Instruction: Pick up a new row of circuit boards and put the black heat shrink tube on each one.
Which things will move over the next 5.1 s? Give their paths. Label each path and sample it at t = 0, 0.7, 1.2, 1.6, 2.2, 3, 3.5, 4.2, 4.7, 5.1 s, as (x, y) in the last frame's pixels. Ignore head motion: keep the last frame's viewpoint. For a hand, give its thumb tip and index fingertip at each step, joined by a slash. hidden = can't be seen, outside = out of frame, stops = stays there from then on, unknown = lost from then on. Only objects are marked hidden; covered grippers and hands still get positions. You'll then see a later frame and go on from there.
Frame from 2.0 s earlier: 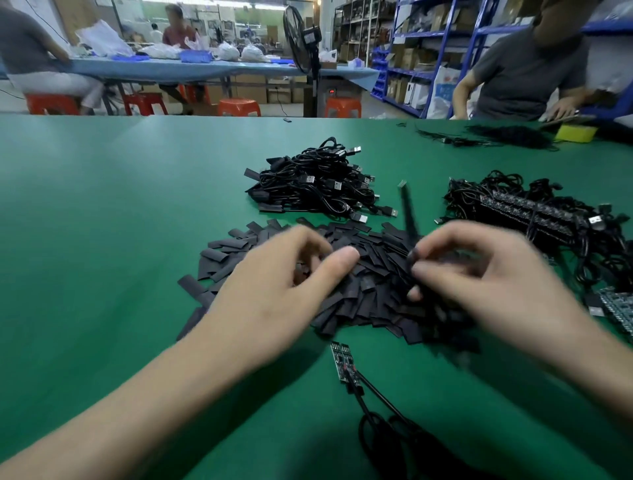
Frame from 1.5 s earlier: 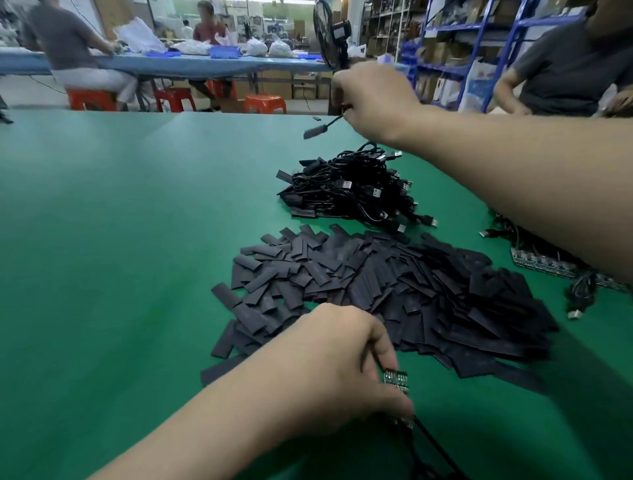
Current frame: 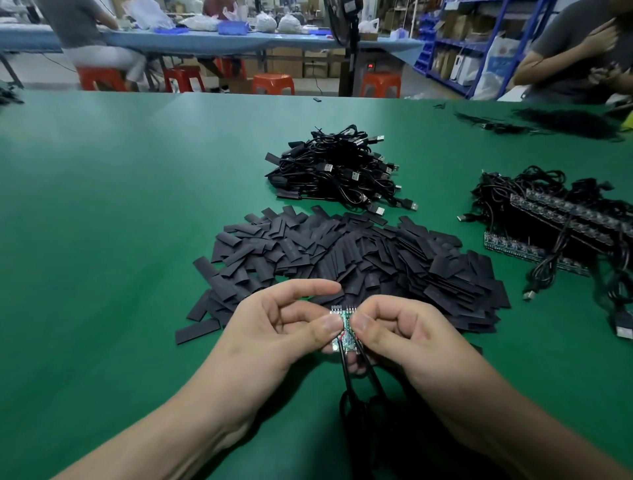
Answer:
black USB cable with small circuit board: (352, 332) (391, 303) (379, 298) (374, 302) (361, 313) (355, 329) (352, 342) (345, 326) (345, 312) (349, 306)
black USB cable with small circuit board: (338, 332) (305, 375) stops
black heat shrink tube: hidden hidden (326, 303) (340, 322) (320, 310) (323, 327) (331, 339) (326, 325) (331, 302) (335, 288)
left hand: (350, 323)/(344, 289) (314, 301)/(310, 298) (329, 314)/(334, 293) (355, 331)/(353, 303) (334, 321)/(334, 298) (338, 340)/(337, 314) (344, 349)/(345, 329) (340, 336)/(341, 314) (333, 313)/(332, 278) (348, 312)/(325, 247)
right hand: (349, 319)/(344, 343) (378, 280)/(388, 320) (372, 305)/(358, 320) (354, 315)/(355, 335) (363, 312)/(355, 325) (360, 326)/(357, 332) (353, 340)/(361, 343) (361, 333)/(359, 331) (359, 328)/(358, 333) (357, 318)/(353, 328)

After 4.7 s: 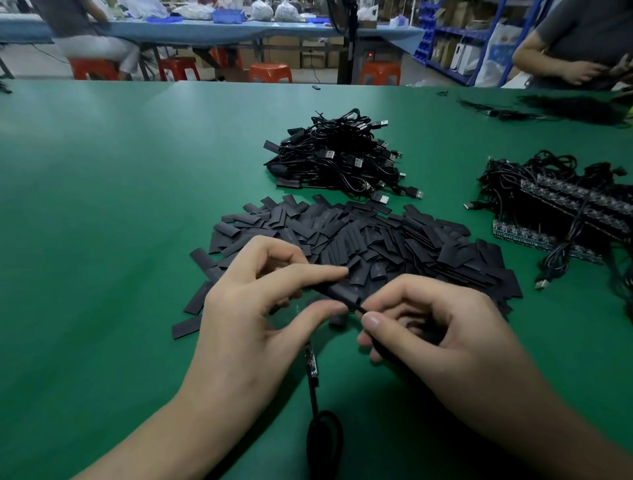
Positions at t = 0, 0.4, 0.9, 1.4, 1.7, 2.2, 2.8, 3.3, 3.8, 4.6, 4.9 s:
black USB cable with small circuit board: (354, 303) (358, 296) (356, 301) (338, 296) (367, 272) (331, 73) (310, 116) (310, 116) (310, 116) hidden hidden
black USB cable with small circuit board: (312, 364) (312, 364) (312, 364) (312, 364) (312, 364) (310, 349) (307, 272) (366, 297) (380, 296) (382, 297) (370, 311)
black heat shrink tube: (338, 292) (343, 278) (346, 278) (323, 264) (327, 226) (302, 78) (291, 121) stops
left hand: (341, 305)/(339, 267) (357, 303)/(331, 233) (346, 313)/(327, 230) (329, 295)/(306, 220) (337, 294)/(308, 233) (360, 349)/(334, 307) (308, 273)/(311, 250) (327, 288)/(326, 263) (329, 307)/(336, 271) (346, 311)/(331, 249) (346, 314)/(331, 244)
right hand: (369, 320)/(368, 326) (367, 310)/(363, 320) (359, 316)/(357, 327) (353, 344)/(347, 322) (382, 311)/(370, 292) (348, 78)/(337, 73) (327, 229)/(320, 263) (351, 279)/(354, 317) (376, 288)/(373, 317) (388, 297)/(369, 322) (370, 317)/(366, 331)

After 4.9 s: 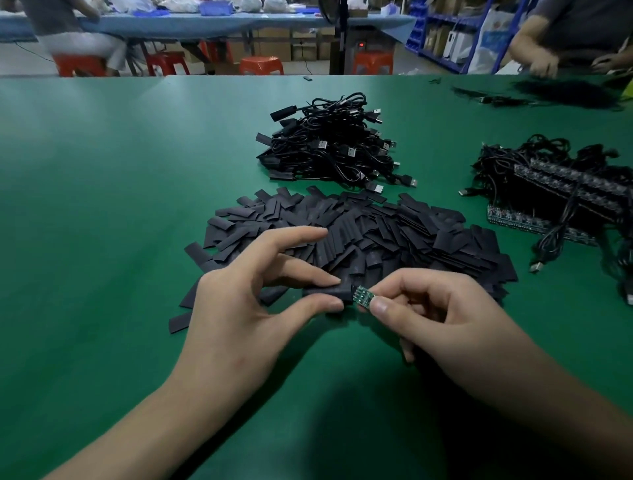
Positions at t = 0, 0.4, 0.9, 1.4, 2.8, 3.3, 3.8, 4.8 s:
black USB cable with small circuit board: (365, 298) (362, 314) (363, 325) (361, 299) (360, 293) (360, 292) (359, 296) (344, 235)
black heat shrink tube: (329, 292) (332, 308) (336, 316) (329, 298) (331, 290) (344, 272) (341, 274) (294, 225)
left hand: (342, 301)/(325, 232) (350, 315)/(351, 259) (356, 326)/(360, 269) (347, 312)/(334, 252) (345, 299)/(333, 245) (347, 288)/(323, 235) (353, 303)/(324, 231) (304, 253)/(267, 209)
right hand: (366, 304)/(362, 318) (368, 312)/(363, 329) (364, 322)/(361, 337) (378, 314)/(380, 313) (378, 304)/(373, 307) (370, 301)/(374, 304) (364, 312)/(368, 307) (355, 258)/(346, 235)

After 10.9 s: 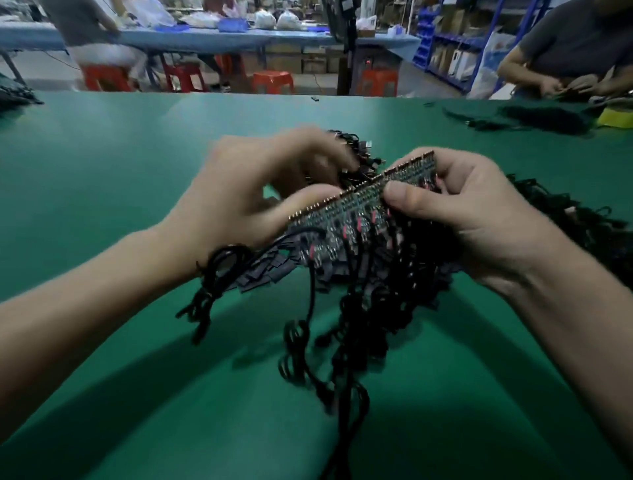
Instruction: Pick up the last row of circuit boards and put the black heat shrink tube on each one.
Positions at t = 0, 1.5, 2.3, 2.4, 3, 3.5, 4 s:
row of circuit boards with black cables: hidden (349, 291) (353, 307) (352, 308) (364, 313) stops
black USB cable with small circuit board: hidden hidden (327, 281) (326, 278) (375, 163) (358, 237) (348, 251)

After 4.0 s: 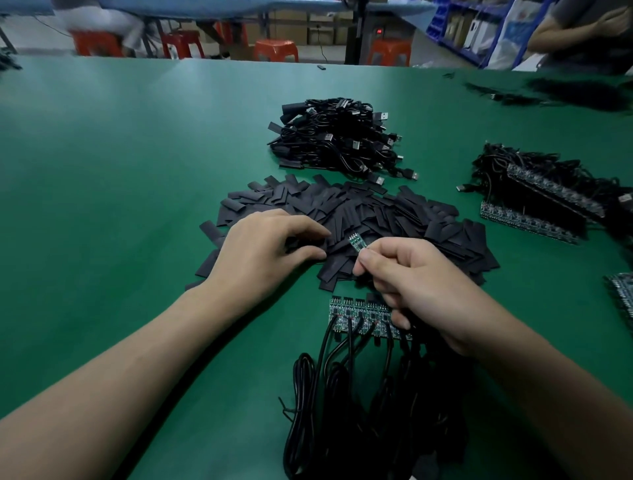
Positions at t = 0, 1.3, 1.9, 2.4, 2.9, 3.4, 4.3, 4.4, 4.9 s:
black USB cable with small circuit board: (360, 244) (362, 249) (357, 260) (356, 267) (350, 278) (347, 266) stops
black heat shrink tube: (309, 243) (331, 251) (329, 262) (328, 268) (331, 279) (325, 266) stops
left hand: (329, 250)/(330, 229) (332, 265)/(331, 235) (327, 270)/(332, 240) (329, 272)/(336, 247) (338, 288)/(347, 256) (332, 273)/(337, 237) stops
right hand: (359, 252)/(353, 278) (375, 240)/(361, 272) (364, 255)/(364, 290) (363, 256)/(362, 293) (352, 273)/(346, 301) (358, 273)/(356, 273) stops

